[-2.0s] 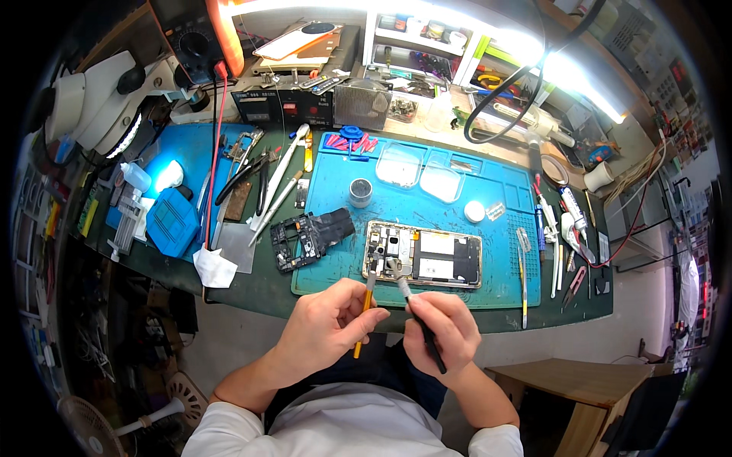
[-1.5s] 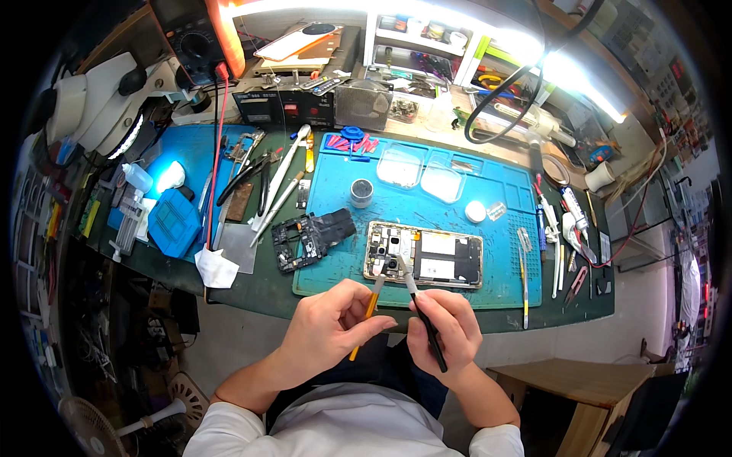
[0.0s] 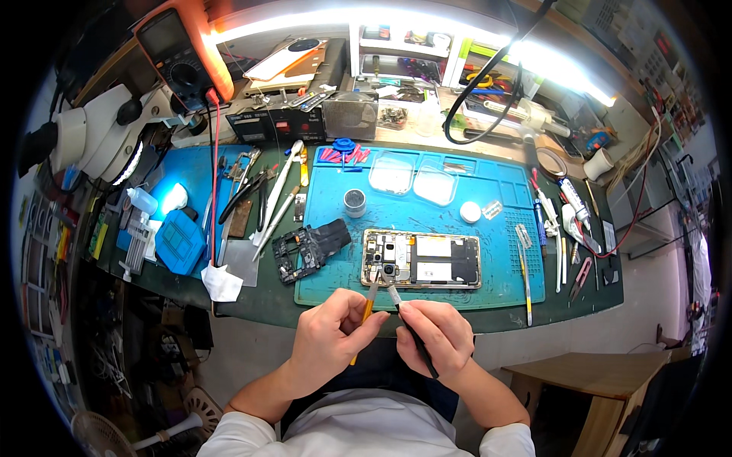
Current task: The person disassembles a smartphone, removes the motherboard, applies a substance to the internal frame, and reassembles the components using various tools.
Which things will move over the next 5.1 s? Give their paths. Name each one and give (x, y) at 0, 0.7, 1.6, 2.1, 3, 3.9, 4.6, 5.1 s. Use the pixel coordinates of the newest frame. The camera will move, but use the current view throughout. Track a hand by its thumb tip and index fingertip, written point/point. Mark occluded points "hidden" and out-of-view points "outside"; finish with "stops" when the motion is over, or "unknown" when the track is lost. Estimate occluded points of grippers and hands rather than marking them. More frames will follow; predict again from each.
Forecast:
yellow-handled craft knife: (367, 312) (345, 297) (340, 291) (336, 290) (360, 308) (321, 282) stops
black-handled craft knife: (411, 327) (433, 329) (421, 327) (427, 324) (407, 320) (434, 317) stops
left hand: (384, 316)/(364, 314) (353, 298)/(348, 286) (346, 290)/(344, 279) (343, 288)/(344, 275) (360, 305)/(371, 297) (315, 281)/(329, 272) (321, 286)/(331, 273) (321, 286)/(332, 274)
right hand: (400, 323)/(403, 305) (419, 331)/(421, 313) (411, 329)/(407, 311) (414, 325)/(416, 304) (397, 318)/(400, 302) (428, 315)/(424, 296) stops

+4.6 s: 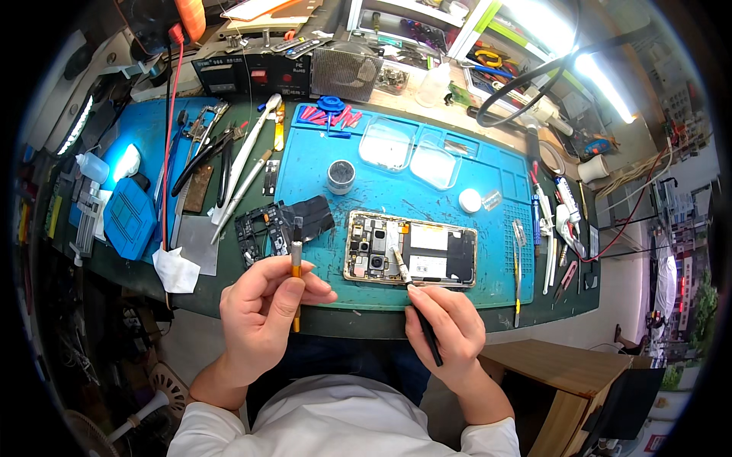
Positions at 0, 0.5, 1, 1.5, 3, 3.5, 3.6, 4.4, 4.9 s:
yellow-handled craft knife: (296, 274) (299, 274) (300, 275) (301, 274) (199, 216) (232, 228) (244, 254) (254, 268) (253, 266)
black-handled craft knife: (420, 312) (418, 311) (417, 316) (416, 317) (442, 317) (438, 326) (404, 353) (349, 350) (347, 347)
black motherboard cover with graphite flap: (282, 227) (282, 227) (282, 227) (282, 227) (282, 227) (293, 241) (297, 271) (302, 283) (303, 281)
left hand: (295, 280)/(307, 264) (296, 280)/(308, 264) (296, 280)/(310, 264) (299, 279)/(310, 262) (218, 240)/(218, 216) (287, 282)/(263, 216) (293, 305)/(267, 241) (301, 317)/(274, 258) (300, 316)/(276, 258)
right hand: (412, 307)/(414, 289) (411, 307)/(411, 288) (411, 311)/(410, 293) (415, 312)/(410, 295) (442, 306)/(440, 290) (424, 317)/(430, 300) (393, 339)/(394, 325) (353, 342)/(333, 331) (356, 340)/(336, 327)

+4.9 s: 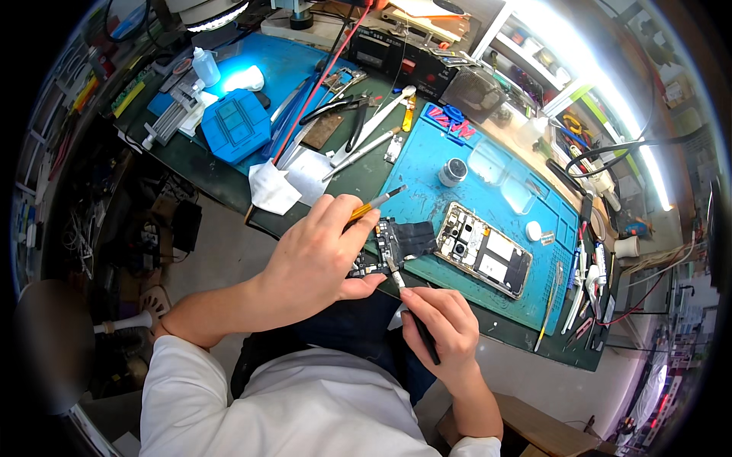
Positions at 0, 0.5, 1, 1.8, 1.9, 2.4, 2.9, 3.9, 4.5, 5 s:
yellow-handled craft knife: (361, 211) (361, 210) (354, 210) (438, 307) (437, 308) (397, 143) (423, 143) (443, 144) stops
black-handled craft knife: (413, 312) (410, 314) (451, 332) (562, 289) stops
black motherboard cover with graphite flap: (389, 244) (387, 244) (385, 243) (453, 335) (458, 336) (518, 320) (529, 323) (522, 241) (478, 241) (493, 235)
left hand: (368, 277)/(373, 216) (367, 277)/(372, 214) (368, 276)/(369, 211) (415, 359)/(458, 304) (416, 359)/(459, 305) (376, 156)/(390, 153) (413, 152)/(415, 139) (488, 234)/(511, 226) (421, 215)/(453, 206) (422, 226)/(446, 213)
right hand: (410, 314)/(407, 292) (412, 330)/(394, 308) (446, 331)/(441, 313) (465, 330)/(453, 318) (471, 328)/(457, 322) (535, 321)/(525, 311) (545, 323)/(533, 314) (525, 262)/(525, 246) (472, 273)/(486, 220) (486, 265)/(502, 213)

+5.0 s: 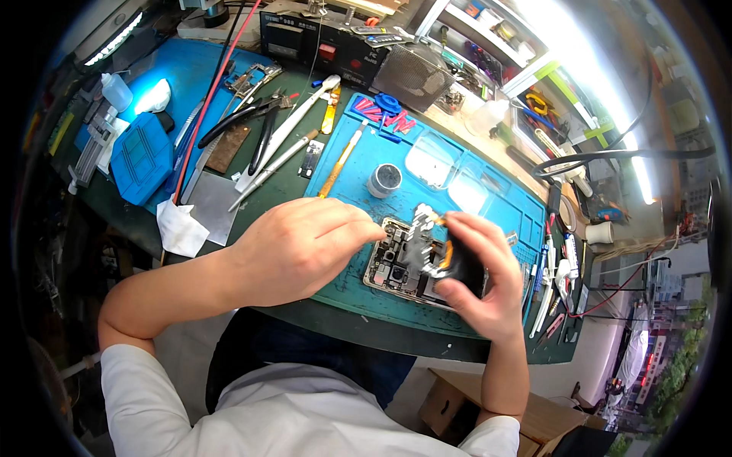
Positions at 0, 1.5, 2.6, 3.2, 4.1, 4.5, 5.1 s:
black motherboard cover with graphite flap: (443, 250) (388, 159) (384, 165) (412, 239) (467, 223) (464, 224) (459, 230)
left hand: (354, 248)/(380, 233) (325, 198)/(332, 109) (331, 203)/(330, 108) (369, 294)/(393, 165) (348, 285)/(375, 250) (348, 285)/(376, 253) (342, 286)/(372, 256)
right hand: (435, 285)/(453, 224) (446, 270)/(435, 252) (444, 267)/(440, 251) (440, 290)/(471, 239) (452, 254)/(480, 208) (451, 255)/(478, 208) (447, 266)/(471, 215)

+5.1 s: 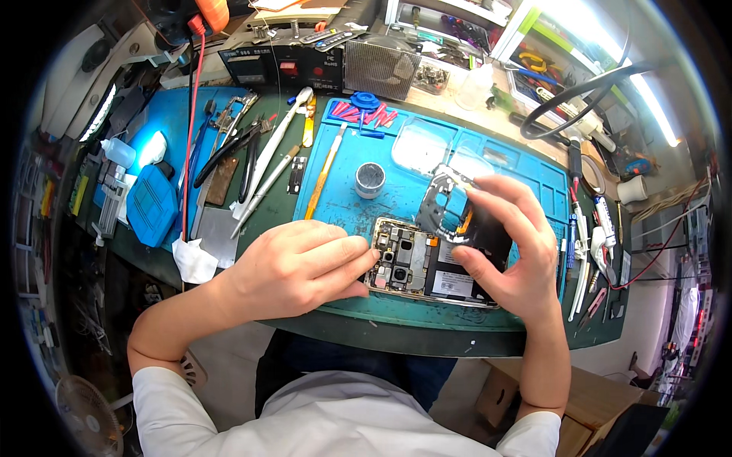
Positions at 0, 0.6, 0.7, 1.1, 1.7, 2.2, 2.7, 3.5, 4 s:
black motherboard cover with graphite flap: (461, 216) (418, 262) (419, 262) (421, 262) (420, 262) (415, 262) (416, 261) stops
left hand: (352, 293)/(373, 259) (356, 291)/(362, 260) (357, 293)/(364, 262) (360, 299)/(373, 272) (361, 297)/(379, 254) (377, 287)/(403, 214) (374, 284)/(410, 209) (373, 286)/(411, 211) (372, 287)/(396, 224)
right hand: (455, 257)/(469, 198) (424, 294)/(418, 243) (425, 295)/(419, 243) (428, 293)/(420, 241) (427, 293)/(417, 241) (423, 297)/(418, 243) (445, 298)/(438, 261) (415, 338)/(428, 292) (424, 315)/(441, 262)

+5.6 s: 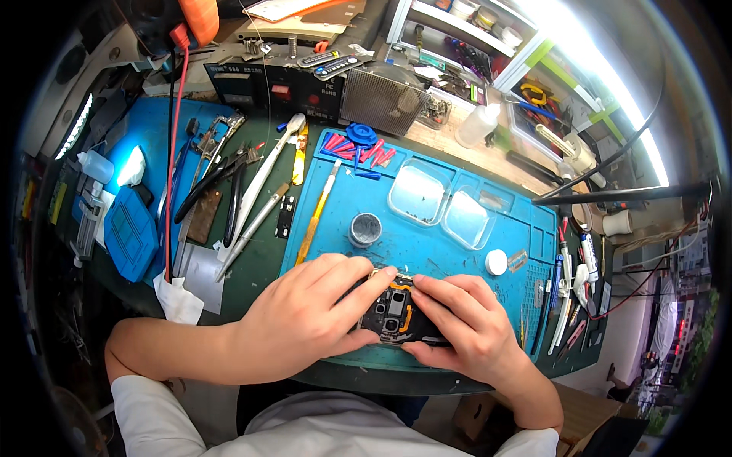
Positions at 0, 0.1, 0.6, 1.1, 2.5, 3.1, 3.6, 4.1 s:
left hand: (360, 338)/(384, 278) (358, 335)/(392, 276) (356, 335)/(388, 277) (356, 333)/(388, 276) (365, 339)/(369, 287) (369, 342)/(365, 296) stops
right hand: (415, 343)/(419, 294) (417, 341)/(420, 290) (414, 341)/(427, 299) (412, 338)/(431, 285) (410, 342)/(424, 296) (409, 341)/(423, 299) (414, 346)/(421, 293) (412, 344)/(420, 287)

